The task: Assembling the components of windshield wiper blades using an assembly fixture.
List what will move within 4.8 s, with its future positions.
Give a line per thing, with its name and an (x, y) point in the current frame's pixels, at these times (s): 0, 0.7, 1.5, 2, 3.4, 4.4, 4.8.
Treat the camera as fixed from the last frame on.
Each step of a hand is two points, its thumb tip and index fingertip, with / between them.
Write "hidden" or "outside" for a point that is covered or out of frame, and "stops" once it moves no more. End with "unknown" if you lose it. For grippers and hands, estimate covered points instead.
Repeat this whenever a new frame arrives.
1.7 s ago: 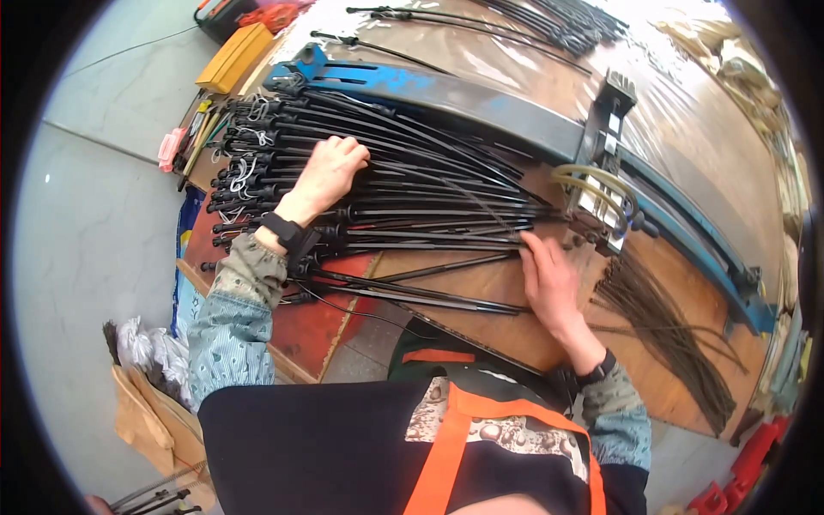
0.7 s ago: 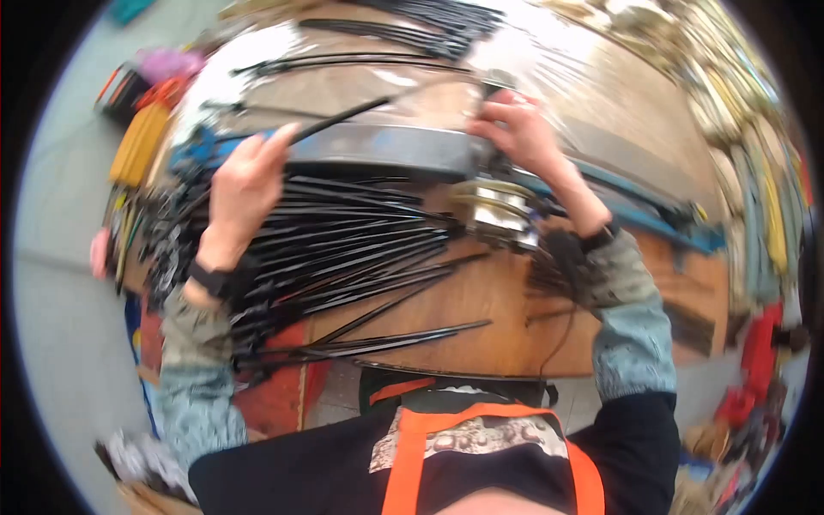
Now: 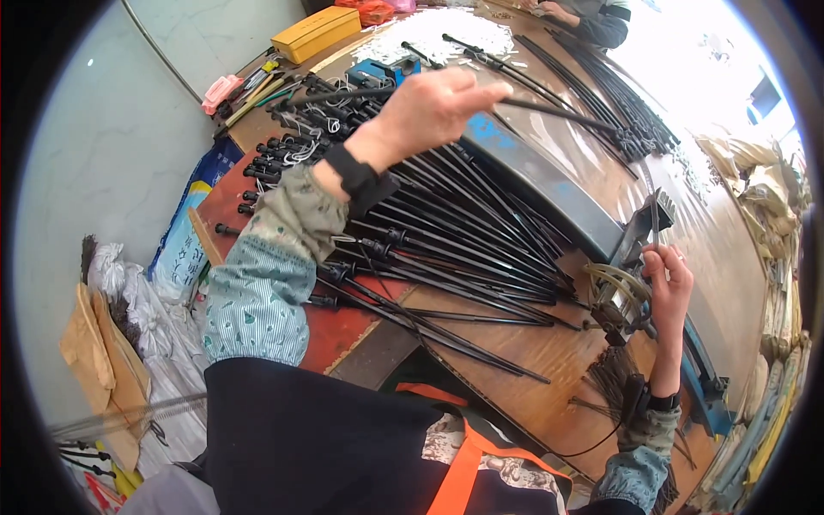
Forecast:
black rod with end fittings: (444, 97) (389, 109) (374, 118) (367, 134) (505, 109) (541, 154) (559, 165)
long coil spring: (646, 180) (570, 171) (547, 185) (542, 185) (634, 188) (659, 293) hidden
left hand: (479, 108)/(507, 95) (421, 114)/(436, 102) (412, 122)/(425, 114) (405, 140)/(419, 130) (517, 129)/(539, 118) (611, 223)/(602, 215) (602, 210)/(595, 203)
right hand: (648, 250)/(646, 252) (609, 243)/(611, 240) (590, 247)/(593, 242) (588, 248)/(591, 245) (645, 241)/(649, 245) (685, 328)/(688, 327) (647, 336)/(656, 326)

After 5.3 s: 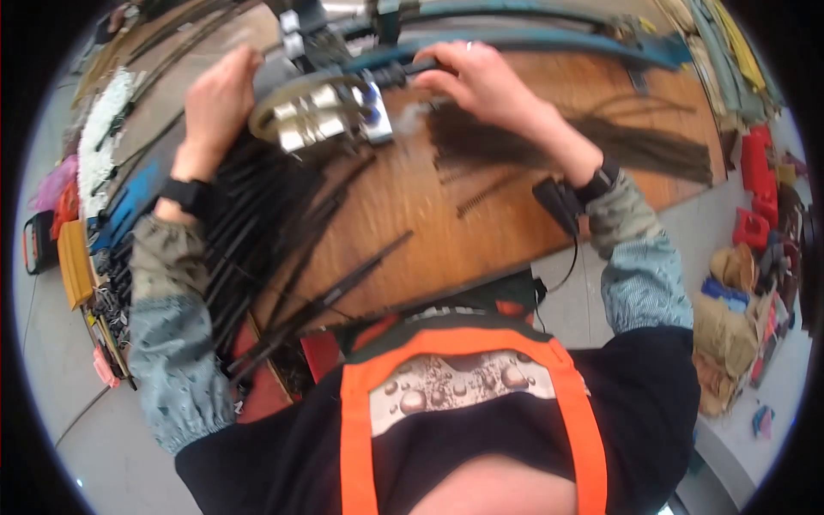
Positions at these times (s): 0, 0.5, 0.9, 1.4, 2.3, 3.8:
black rod with end fittings: (328, 296) (328, 296) (290, 303) (329, 283) (345, 69) (115, 113)
long coil spring: hidden (522, 167) (507, 175) (568, 161) (595, 88) outside
left hand: (260, 61)/(253, 62) (292, 229)/(278, 240) (360, 264)/(354, 258) (406, 257)/(407, 244) (438, 77)/(479, 51) (116, 116)/(108, 89)
right hand: (432, 80)/(434, 67) (477, 177)/(463, 170) (452, 197)/(443, 189) (475, 204)/(460, 191) (571, 80)/(583, 54) (325, 27)/(321, 17)

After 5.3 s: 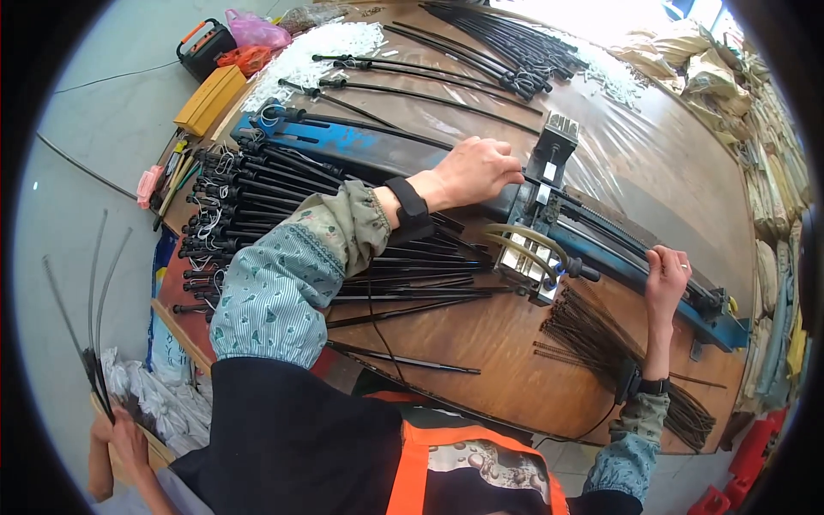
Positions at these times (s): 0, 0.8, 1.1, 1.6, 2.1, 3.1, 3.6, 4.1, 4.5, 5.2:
black rod with end fittings: (412, 136) (433, 141) (434, 149) hidden hidden hidden hidden hidden hidden hidden
black rod with end fittings: (367, 353) (367, 353) (367, 353) (367, 353) (377, 342) (393, 343) (427, 314) (565, 223) (550, 211) (513, 254)
long coil spring: hidden hidden hidden (602, 371) (603, 379) (593, 381) (597, 390) (672, 356) (675, 345) (633, 357)
left hand: (518, 180)/(510, 174) (510, 170)/(498, 168) (507, 172)/(498, 169) (464, 109)/(469, 100) (481, 369)/(485, 359) (452, 367)/(473, 355) (497, 359)/(512, 353) (607, 270)/(639, 273) (601, 262)/(633, 268) (572, 307)/(616, 317)
right hand: (649, 252)/(653, 253) (592, 291)/(600, 272) (579, 276)/(585, 264) (545, 357)/(544, 344) (541, 353)/(544, 346) (540, 366)/(540, 360) (550, 376)/(546, 350) (653, 321)/(675, 305) (658, 322)/(675, 310) (691, 339)/(699, 347)

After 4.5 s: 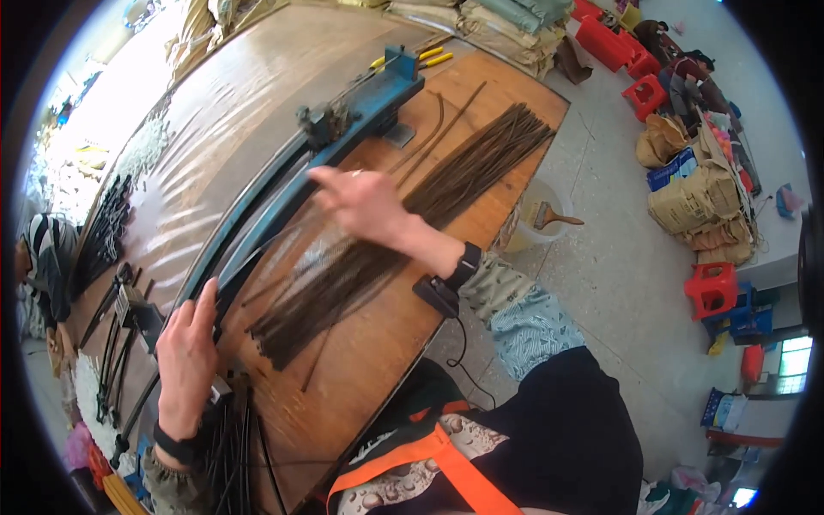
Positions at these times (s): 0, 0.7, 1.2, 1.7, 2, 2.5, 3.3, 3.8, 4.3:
black rod with end fittings: (180, 341) (204, 394) (194, 388) (163, 440) (141, 450) (132, 473) (140, 411) (142, 422) (143, 409)
long coil spring: (348, 193) (392, 215) (332, 252) (227, 333) (189, 328) (100, 358) (214, 257) (217, 253) hidden
left hand: (206, 323)/(215, 283) (233, 373)/(245, 331) (215, 381)/(217, 341) (178, 438)/(170, 409) (147, 445)/(131, 423) (132, 474)/(116, 462) (157, 373)/(153, 368) (159, 360)/(159, 360) (160, 356)/(160, 361)
right hand: (306, 223)/(299, 195) (393, 133)/(411, 120) (345, 177)/(349, 160) (230, 355)/(221, 336) (220, 316)/(210, 308) (147, 348)/(143, 339) (228, 222)/(229, 218) (238, 217)/(241, 211) (237, 317)/(216, 309)

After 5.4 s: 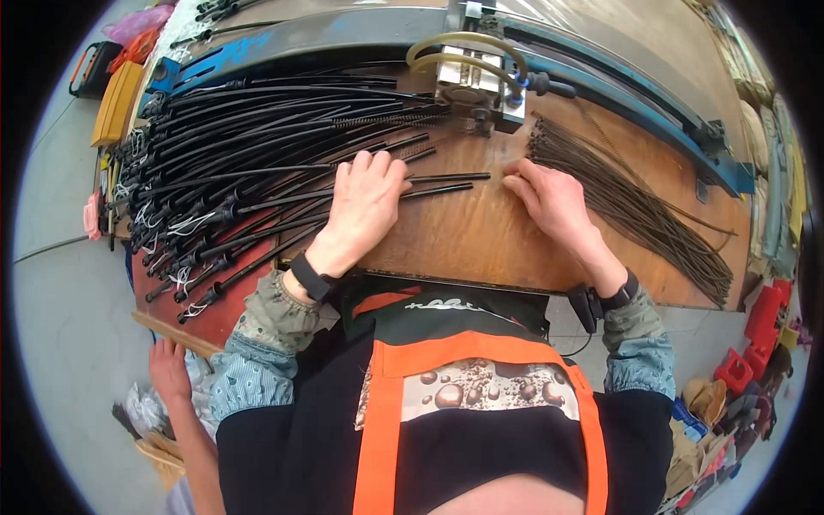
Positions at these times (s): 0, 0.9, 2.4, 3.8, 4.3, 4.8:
black rod with end fittings: (341, 210) (547, 51) (377, 34) (219, 37) (234, 23) (224, 36)
long coil spring: (599, 200) (669, 200) (599, 109) outside outside outside
left hand: (406, 183)/(401, 179) (561, 76)/(591, 73) (410, 44)/(445, 19) (230, 31)/(232, 10) (251, 19)/(251, 2) (247, 30)/(249, 15)
right hand: (514, 182)/(516, 176) (650, 163)/(679, 148) (589, 106)/(594, 94) outside outside (480, 6)/(488, 5)

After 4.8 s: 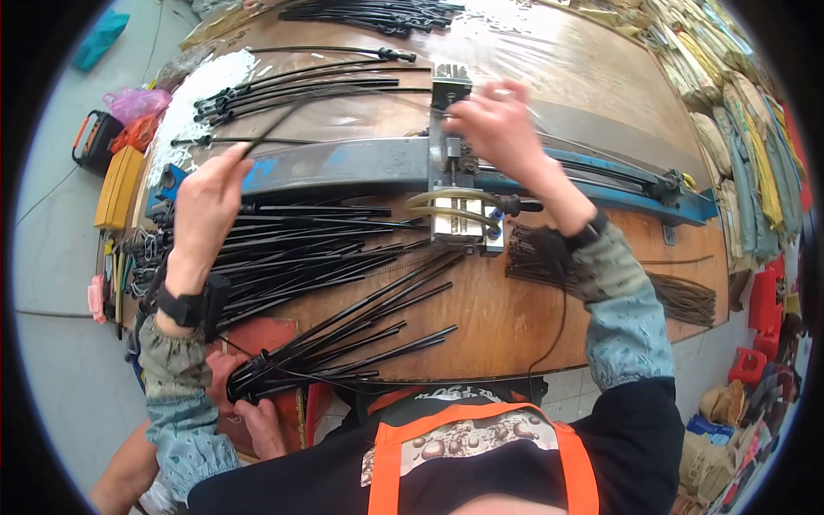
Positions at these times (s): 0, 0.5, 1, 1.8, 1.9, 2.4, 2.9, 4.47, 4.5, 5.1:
black rod with end fittings: (229, 167) (290, 148) (297, 148) (327, 149) (327, 148) hidden hidden hidden hidden hidden
black rod with end fittings: hidden hidden hidden hidden hidden hidden (279, 238) (262, 252) (254, 244) (210, 174)
long coil spring: (386, 93) (531, 148) (529, 150) hidden hidden hidden hidden hidden hidden hidden
long coil spring: hidden hidden hidden hidden hidden hidden (433, 235) (471, 237) (473, 230) (385, 81)
left hand: (251, 165)/(251, 148) (405, 142)/(391, 140) (416, 141)/(404, 142) (406, 141)/(391, 143) (408, 135)/(394, 137) (310, 176)/(304, 170) (280, 254)/(285, 240) (273, 244)/(307, 216) (269, 236)/(305, 208) (226, 172)/(239, 133)
right hand: (450, 128)/(457, 125) (586, 157)/(590, 158) (583, 161)/(587, 159) (519, 218)/(522, 199) (515, 212)/(520, 197) (468, 268)/(465, 249) (470, 267)/(454, 242) (505, 257)/(505, 245) (510, 244)/(510, 234) (423, 122)/(426, 120)

